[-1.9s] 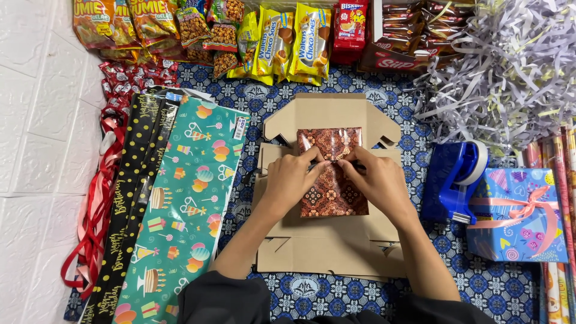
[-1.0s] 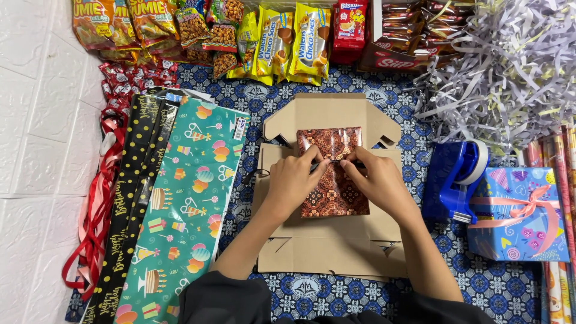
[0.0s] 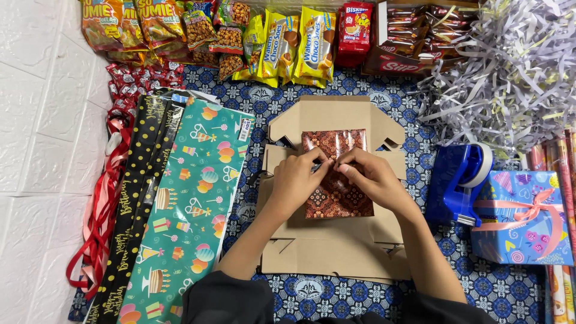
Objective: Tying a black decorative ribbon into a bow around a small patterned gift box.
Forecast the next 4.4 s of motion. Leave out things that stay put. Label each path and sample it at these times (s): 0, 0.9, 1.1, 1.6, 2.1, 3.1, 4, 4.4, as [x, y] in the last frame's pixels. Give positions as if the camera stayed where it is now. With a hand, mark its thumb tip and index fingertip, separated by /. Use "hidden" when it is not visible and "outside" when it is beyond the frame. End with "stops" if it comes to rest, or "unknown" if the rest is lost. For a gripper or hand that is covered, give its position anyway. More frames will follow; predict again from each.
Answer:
left hand: [328, 163]/[323, 165] [321, 150]/[330, 154] [326, 157]/[334, 153] [327, 163]/[339, 154] [324, 165]/[338, 137] [337, 158]/[334, 155] [336, 162]/[339, 159] [327, 154]/[328, 151]
right hand: [344, 166]/[338, 169] [353, 156]/[339, 159] [351, 162]/[339, 158] [347, 161]/[338, 157] [342, 163]/[337, 145] [341, 162]/[340, 159] [346, 156]/[340, 154] [342, 160]/[335, 152]

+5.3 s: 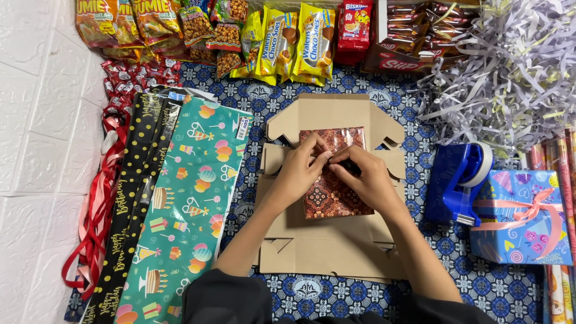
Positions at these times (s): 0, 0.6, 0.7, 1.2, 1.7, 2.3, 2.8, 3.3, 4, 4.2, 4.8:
small gift box in brown patterned paper: [336, 173] [336, 173] [336, 173] [336, 173] [339, 175] [338, 173] [326, 160] [325, 161] [328, 179] stops
black decorative ribbon: [331, 160] [336, 158] [339, 158] [339, 158] [340, 157] [339, 153] [318, 142] [320, 147] [322, 169] [326, 169] [328, 167]
left hand: [328, 152]/[328, 151] [334, 156]/[335, 155] [337, 159]/[338, 155] [335, 156]/[336, 153] [335, 154]/[335, 151] [317, 149]/[319, 149] [309, 141]/[308, 140] [293, 144]/[288, 130] [312, 184]/[308, 178] [300, 177]/[297, 177] [298, 178]/[289, 158]
right hand: [333, 166]/[333, 160] [340, 161]/[340, 155] [343, 161]/[341, 153] [339, 163]/[339, 152] [349, 150]/[345, 154] [362, 149]/[363, 156] [384, 132]/[378, 128] [353, 150]/[355, 122] [362, 164]/[361, 165] [376, 164]/[373, 167] [370, 165]/[366, 145]

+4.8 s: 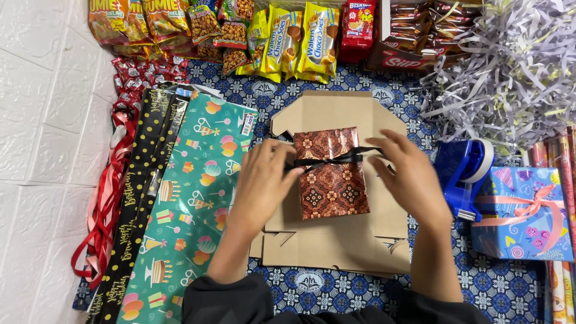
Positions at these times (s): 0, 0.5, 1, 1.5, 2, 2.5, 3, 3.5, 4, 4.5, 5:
left hand: [301, 171]/[293, 152] [315, 165]/[311, 164] [310, 164]/[320, 159] [327, 165]/[322, 166] [323, 165]/[323, 166] [328, 170]/[328, 166] [321, 163]/[320, 166] [323, 159]/[324, 161] [329, 160]/[319, 167] [321, 156]/[320, 163] [323, 155]/[324, 159]
right hand: [372, 159]/[368, 140] [352, 165]/[354, 159] [351, 160]/[351, 158] [342, 163]/[342, 165] [339, 166]/[339, 165] [342, 166]/[346, 170] [346, 161]/[356, 172] [337, 161]/[339, 158] [341, 160]/[347, 163] [342, 156]/[345, 161] [339, 159]/[339, 154]

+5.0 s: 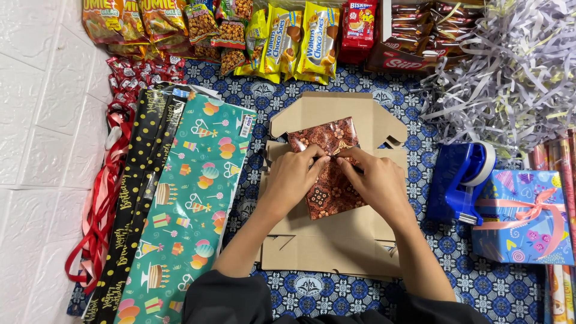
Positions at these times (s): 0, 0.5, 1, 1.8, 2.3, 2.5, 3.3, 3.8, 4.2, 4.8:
left hand: [324, 158]/[324, 162] [325, 162]/[318, 167] [322, 158]/[316, 164] [321, 157]/[316, 162] [321, 152]/[314, 164] [322, 142]/[318, 154] [313, 152]/[325, 143] [321, 151]/[328, 144] [322, 151]/[333, 127] [318, 156]/[324, 151]
right hand: [340, 162]/[339, 156] [341, 164]/[348, 169] [347, 160]/[346, 169] [335, 155]/[329, 163] [329, 159]/[323, 161] [333, 156]/[326, 159] [344, 152]/[329, 150] stops

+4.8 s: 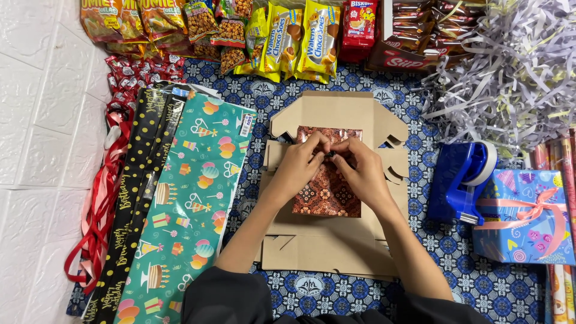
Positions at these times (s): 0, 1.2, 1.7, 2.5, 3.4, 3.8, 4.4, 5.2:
right hand: [335, 155]/[331, 147] [336, 154]/[333, 148] [332, 161]/[329, 156] [331, 159]/[330, 151] [333, 160]/[327, 151] [334, 159]/[330, 153] [333, 161]/[334, 155] [352, 146]/[350, 144]

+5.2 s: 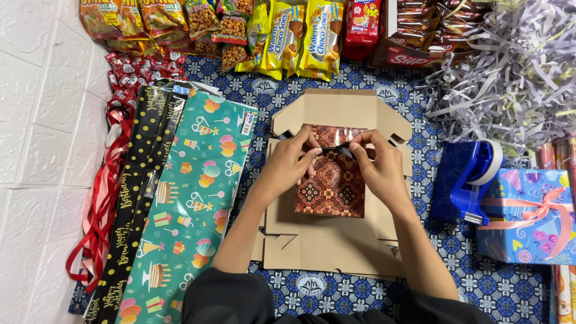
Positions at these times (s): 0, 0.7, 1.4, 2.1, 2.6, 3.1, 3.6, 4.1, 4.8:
black decorative ribbon: [335, 149] [336, 150] [339, 164] [334, 163] [334, 163] [335, 175] [336, 179] [338, 176] [339, 174]
left hand: [316, 151]/[316, 148] [313, 151]/[315, 150] [322, 166]/[324, 161] [299, 138]/[304, 133] [292, 163]/[285, 142] [296, 185]/[297, 155] [306, 190]/[297, 153] [305, 185]/[297, 148] [304, 185]/[295, 151]
right hand: [355, 145]/[353, 142] [357, 145]/[356, 143] [359, 171]/[356, 158] [366, 160]/[365, 157] [379, 175]/[373, 161] [370, 195]/[375, 166] [362, 195]/[374, 167] stops

